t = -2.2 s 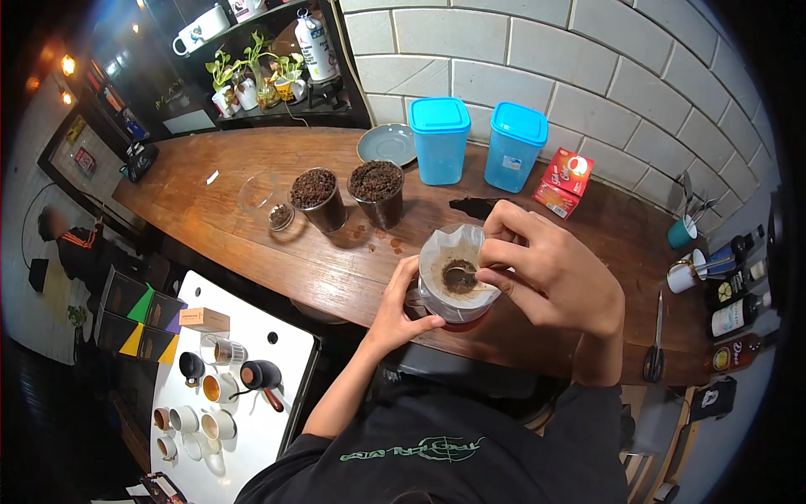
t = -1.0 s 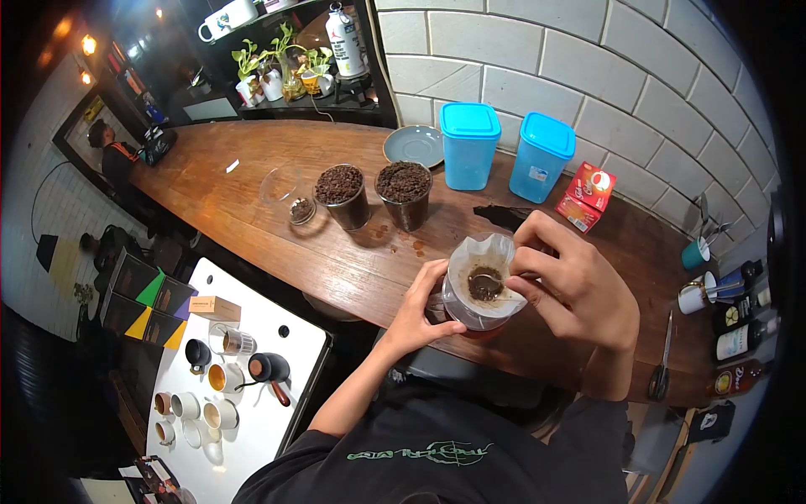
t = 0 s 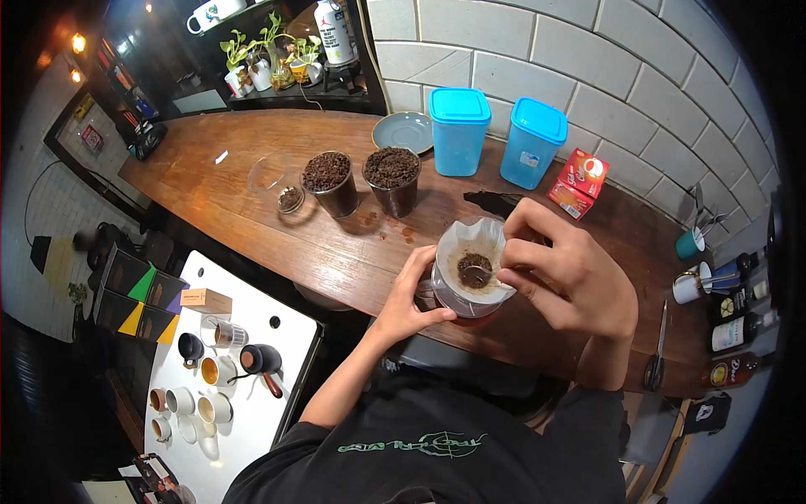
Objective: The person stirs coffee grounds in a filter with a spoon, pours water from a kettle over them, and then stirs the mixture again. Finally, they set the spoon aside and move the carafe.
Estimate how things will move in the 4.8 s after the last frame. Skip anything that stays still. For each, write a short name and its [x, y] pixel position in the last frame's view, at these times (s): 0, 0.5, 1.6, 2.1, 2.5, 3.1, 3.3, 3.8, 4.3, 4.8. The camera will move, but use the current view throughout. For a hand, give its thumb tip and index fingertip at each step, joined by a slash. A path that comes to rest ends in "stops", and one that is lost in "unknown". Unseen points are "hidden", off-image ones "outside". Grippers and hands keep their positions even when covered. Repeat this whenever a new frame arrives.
metal spoon: [494, 273] [499, 261] [490, 264] [495, 264] [502, 274] [501, 276] [516, 275] [524, 259] [510, 255] [508, 262]
right hand: [509, 276]/[513, 262] [512, 265]/[516, 252] [505, 272]/[516, 262] [505, 272]/[515, 261] [512, 286]/[517, 267] [509, 285]/[508, 266] [525, 281]/[521, 267] [539, 261]/[539, 251] [528, 264]/[525, 256] [526, 262]/[526, 255]

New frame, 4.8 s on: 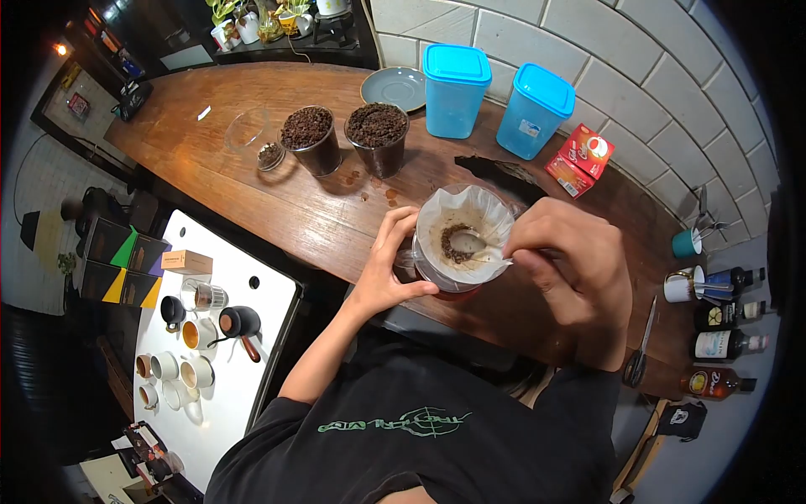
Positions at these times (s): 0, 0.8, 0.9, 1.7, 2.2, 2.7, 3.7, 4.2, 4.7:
metal spoon: [496, 248] [495, 238] [499, 248] [502, 232] [498, 239] [497, 246] [505, 236] [499, 249] [497, 246]

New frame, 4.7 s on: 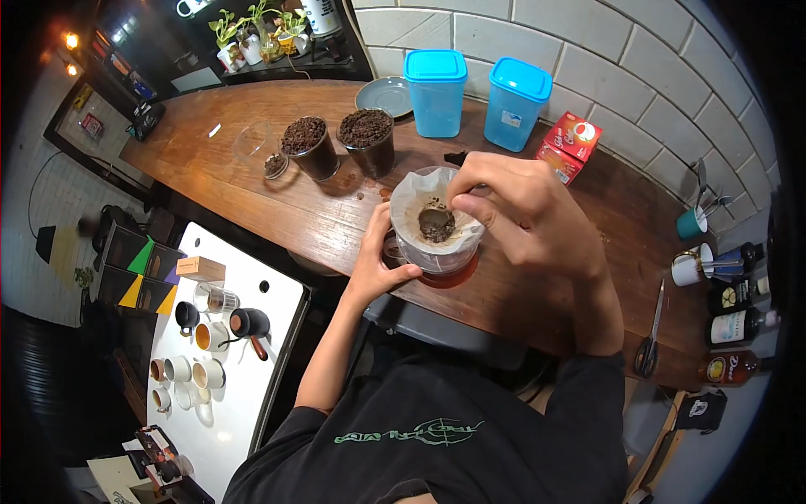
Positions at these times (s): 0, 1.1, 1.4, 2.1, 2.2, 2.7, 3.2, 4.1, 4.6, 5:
metal spoon: [453, 209] [455, 219] [457, 209] [456, 210] [460, 215] [466, 213] [461, 206] [479, 199] stops
right hand: [463, 208]/[465, 197] [468, 216]/[463, 208] [466, 204]/[467, 199] [466, 203]/[465, 196] [471, 205]/[469, 195] [475, 210]/[470, 199] [470, 196]/[470, 190] [600, 171]/[602, 189] [570, 266]/[555, 265] [503, 329]/[498, 323]

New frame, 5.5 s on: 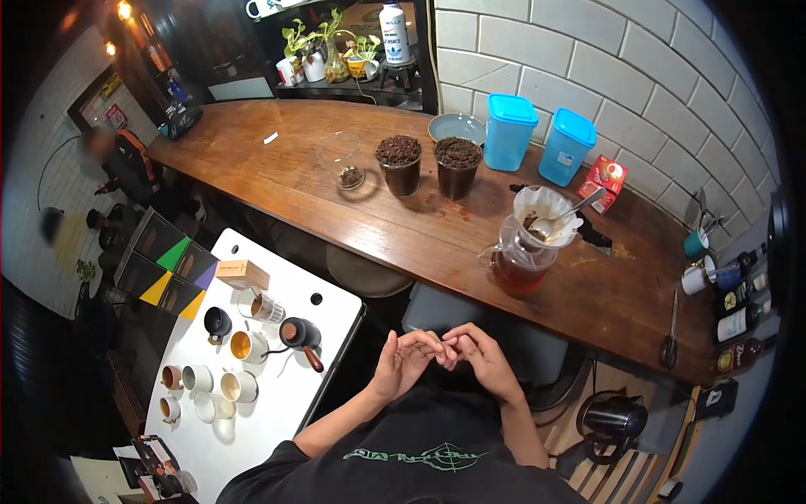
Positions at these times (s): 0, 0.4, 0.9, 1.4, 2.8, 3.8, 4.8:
metal spoon: [565, 213] [565, 213] [565, 213] [565, 213] [565, 213] [568, 220] [562, 235]
left hand: [389, 329]/[441, 353] [388, 356]/[437, 383] [486, 446]/[503, 430] [453, 340]/[457, 344] [519, 270]/[501, 204] [517, 270]/[509, 211] [517, 270]/[509, 212]
right hand: [462, 337]/[447, 339] [440, 354]/[428, 360] [509, 357]/[491, 379] [580, 314]/[562, 320] [590, 206]/[585, 209] [569, 227]/[576, 221] [574, 248]/[572, 231]

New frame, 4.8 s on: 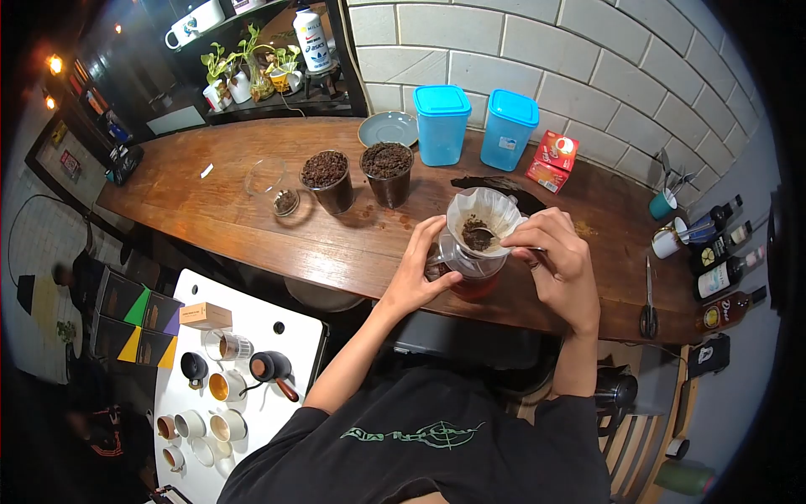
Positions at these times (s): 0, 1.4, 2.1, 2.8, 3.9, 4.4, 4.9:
metal spoon: [504, 243] [504, 238] [520, 234] [505, 241] [496, 241] [500, 226] [510, 216]
right hand: [520, 256]/[513, 241] [514, 236]/[516, 235] [540, 226]/[539, 224] [511, 242]/[516, 237] [511, 256]/[509, 242] [513, 218]/[519, 218] [521, 205]/[526, 206]

